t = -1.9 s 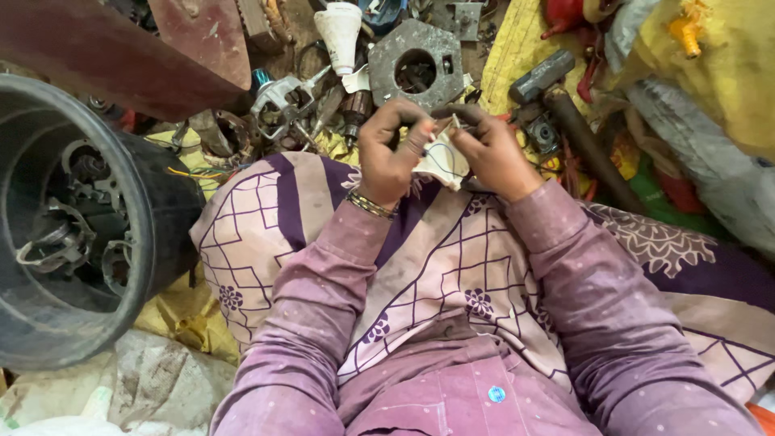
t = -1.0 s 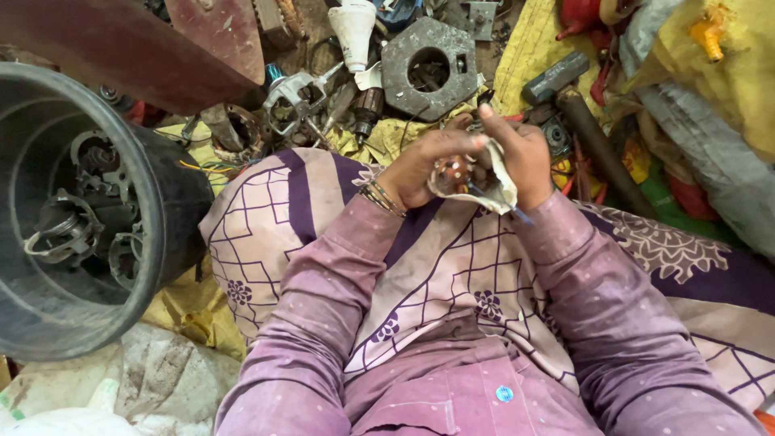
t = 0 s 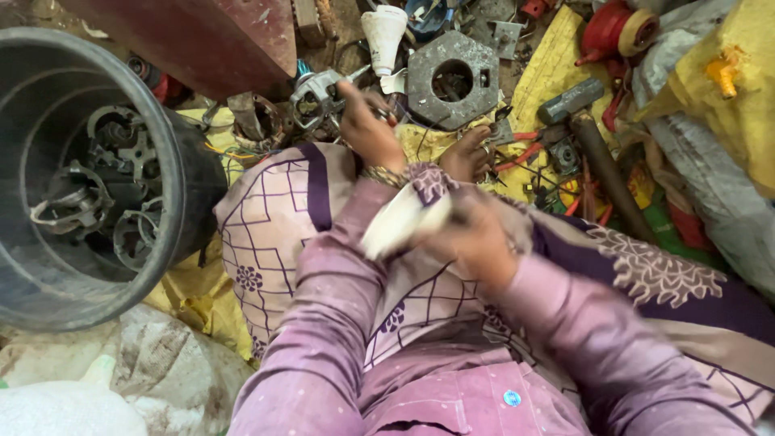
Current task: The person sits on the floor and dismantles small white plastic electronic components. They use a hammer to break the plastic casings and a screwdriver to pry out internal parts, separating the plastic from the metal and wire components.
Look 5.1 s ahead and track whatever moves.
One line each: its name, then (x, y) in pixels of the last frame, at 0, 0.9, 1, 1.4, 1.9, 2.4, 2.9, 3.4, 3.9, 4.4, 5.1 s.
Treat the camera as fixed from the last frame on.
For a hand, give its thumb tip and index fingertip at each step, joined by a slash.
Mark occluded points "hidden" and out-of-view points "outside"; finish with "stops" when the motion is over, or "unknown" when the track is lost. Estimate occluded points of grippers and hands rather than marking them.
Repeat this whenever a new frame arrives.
broken white plastic bulb casing: (403, 224) (435, 31) stops
round orange circuit board with wires: (383, 116) (438, 122) (451, 129) (454, 146) (441, 150) (453, 144) (469, 152) (464, 149) (472, 143) (431, 123) (412, 114)
white round LED disc: hidden (433, 132) (442, 139) (439, 146) (431, 161) (458, 172) (459, 151) (461, 131) (455, 145) (421, 131) (402, 120)
left hand: (339, 86)/(381, 106) (423, 84)/(466, 72) (438, 92)/(478, 85) (432, 100)/(456, 126) (415, 100)/(429, 123) (438, 114)/(491, 95) (469, 120)/(503, 117) (448, 102)/(505, 115) (459, 101)/(504, 105) (418, 89)/(444, 84) (387, 79)/(417, 74)
right hand: (415, 232)/(418, 215) (516, 129)/(530, 110) (483, 158)/(494, 129) (458, 175)/(474, 161) (451, 175)/(465, 167) (491, 162)/(497, 143) (460, 172)/(485, 133) (500, 155)/(509, 146) (501, 152)/(507, 140) (572, 143)/(585, 134) (576, 183)/(595, 185)

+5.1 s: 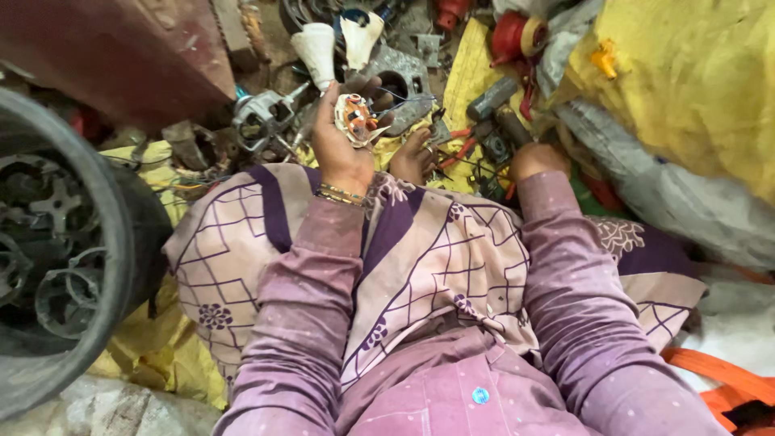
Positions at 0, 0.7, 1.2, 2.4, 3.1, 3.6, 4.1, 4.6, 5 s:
round orange circuit board with wires: (357, 119) (336, 143) (328, 161) (366, 237) (384, 228) (395, 224) (400, 223) (392, 218) (385, 215)
white round LED disc: (349, 125) (331, 152) hidden (359, 244) (377, 230) (392, 226) (397, 222) (397, 226) hidden
long red screwdriver: hidden hidden (645, 235) (507, 268) (487, 291) (491, 296) (497, 297) (490, 290) (483, 271)
left hand: (329, 89)/(356, 82) (309, 116)/(323, 108) (291, 133)/(311, 147) (344, 199)/(396, 217) (376, 188)/(413, 223) (388, 201)/(393, 174) (396, 204)/(400, 174) (362, 191)/(395, 188) (353, 187)/(407, 214)
right hand: (514, 165)/(529, 165) (592, 165)/(615, 158) (606, 247)/(613, 272) (543, 332)/(530, 297) (535, 332)/(512, 303) (540, 318)/(505, 306) (549, 323)/(514, 311) (531, 320)/(504, 305) (520, 311)/(498, 274)

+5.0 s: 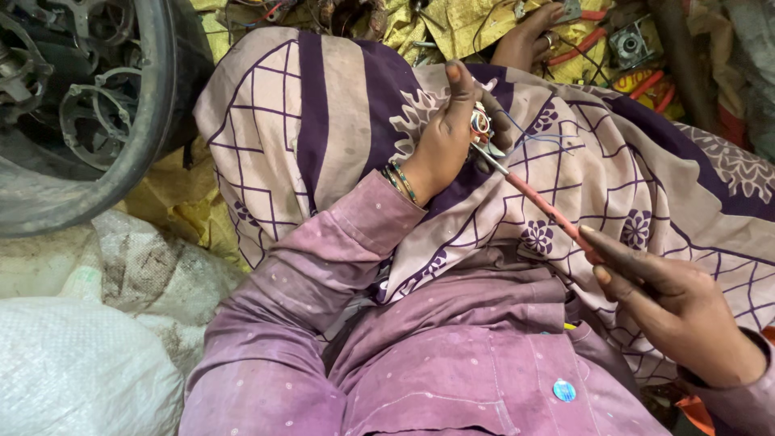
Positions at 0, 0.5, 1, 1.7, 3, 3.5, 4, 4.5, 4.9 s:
round orange circuit board with wires: (481, 124) (482, 123) (483, 125) (484, 126) (455, 107) (459, 99) (431, 96) (472, 118) (462, 80)
white round LED disc: hidden hidden hidden hidden (448, 127) (451, 121) (430, 120) (457, 139) (449, 110)
long red screwdriver: (559, 219) (572, 198) (555, 220) (555, 221) (549, 209) (524, 207) (492, 199) (526, 210) (555, 190)
left hand: (457, 72)/(503, 129) (448, 60)/(505, 131) (449, 63)/(505, 135) (457, 74)/(506, 128) (430, 46)/(488, 62) (426, 43)/(484, 37) (377, 46)/(451, 46) (451, 39)/(480, 109) (419, 24)/(486, 43)
right hand: (605, 283)/(593, 234) (636, 247)/(609, 212) (609, 278)/(594, 242) (598, 275)/(588, 230) (583, 267)/(586, 232) (547, 256)/(552, 217) (519, 255)/(518, 215) (574, 268)/(564, 220) (581, 246)/(595, 210)

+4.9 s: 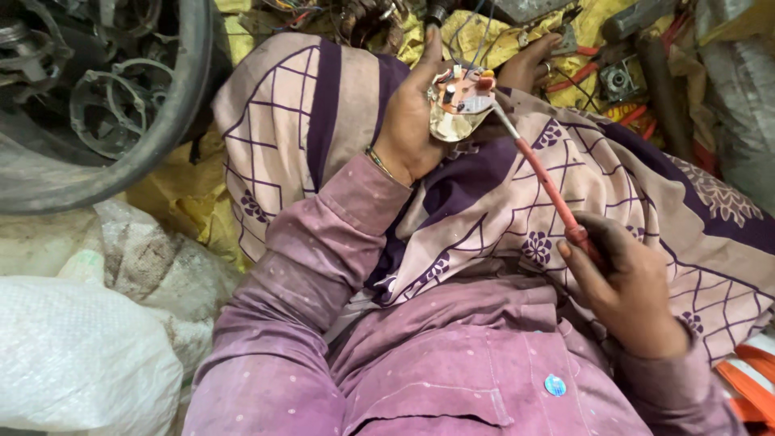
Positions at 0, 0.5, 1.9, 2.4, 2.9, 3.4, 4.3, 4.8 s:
round orange circuit board with wires: (466, 92) (512, 164) (575, 86) (608, 171) (628, 184) (541, 244) (511, 229) (516, 233)
white round LED disc: (453, 119) (485, 146) (507, 148) (522, 180) (549, 173) (545, 190) (515, 165) (534, 181)
long red screwdriver: (551, 191) (613, 127) (690, 121) stops
left hand: (430, 39)/(489, 61) (514, 134)/(521, 142) (521, 183)/(547, 116) (524, 222)/(557, 148) (533, 214)/(590, 125) (511, 234)/(573, 105) (545, 146)/(556, 156) (572, 187)/(577, 169)
right hand: (568, 250)/(580, 218) (535, 188)/(554, 186) (655, 143)/(699, 113) (611, 166)/(631, 138) (628, 173)/(650, 156) (552, 220)/(554, 211) (541, 194)/(540, 190) (544, 205)/(557, 193)

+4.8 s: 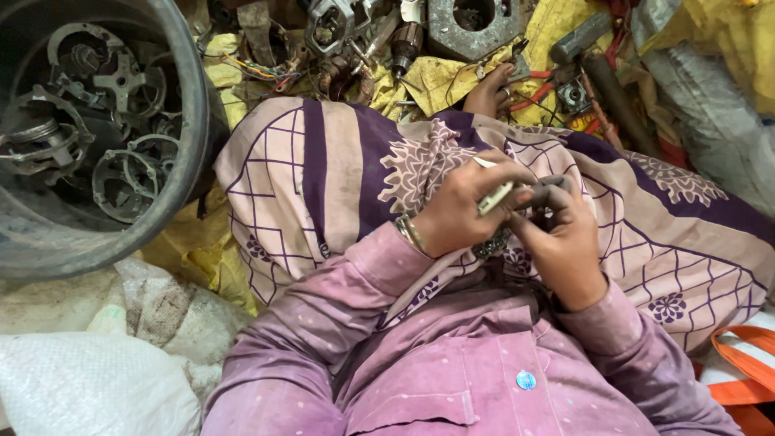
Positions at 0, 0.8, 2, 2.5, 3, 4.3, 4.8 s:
round orange circuit board with wires: (490, 243) (475, 256) (497, 235) (551, 262) (541, 255) hidden hidden
white round LED disc: (494, 194) (463, 192) (456, 173) (636, 277) (555, 153) (410, 78) (501, 111)
left hand: (526, 194)/(528, 178) (441, 158)/(486, 170) (432, 123)/(478, 143) (681, 217)/(698, 258) (578, 127)/(600, 129) (404, 33)/(425, 42) (482, 55)/(541, 57)
right hand: (512, 214)/(521, 202) (476, 244)/(474, 245) (473, 243)/(462, 221) (561, 288)/(575, 223) (543, 222)/(524, 231) unknown

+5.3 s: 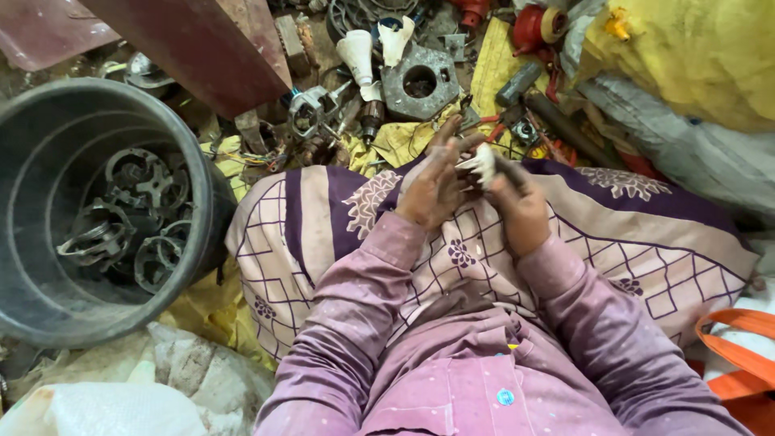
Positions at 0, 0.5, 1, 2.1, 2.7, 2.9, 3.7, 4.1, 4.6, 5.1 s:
white round LED disc: (480, 165) (502, 165) (494, 165) (478, 182) (486, 175) (489, 177) (465, 180) (463, 181) (477, 192) (448, 156)
left hand: (451, 158)/(452, 128) (474, 169)/(482, 149) (482, 173)/(479, 147) (466, 167)/(476, 153) (462, 157)/(481, 152) (470, 163)/(481, 152) (467, 165)/(480, 164) (479, 173)/(471, 193) (489, 186)/(484, 192) (452, 140)/(467, 142)
right hand: (494, 180)/(489, 152) (536, 159)/(497, 150) (529, 161)/(488, 155) (488, 182)/(478, 166) (511, 169)/(491, 163) (512, 169)/(492, 163) (493, 174)/(491, 163) (488, 175)/(484, 171) (508, 171)/(490, 193) (508, 148)/(500, 149)

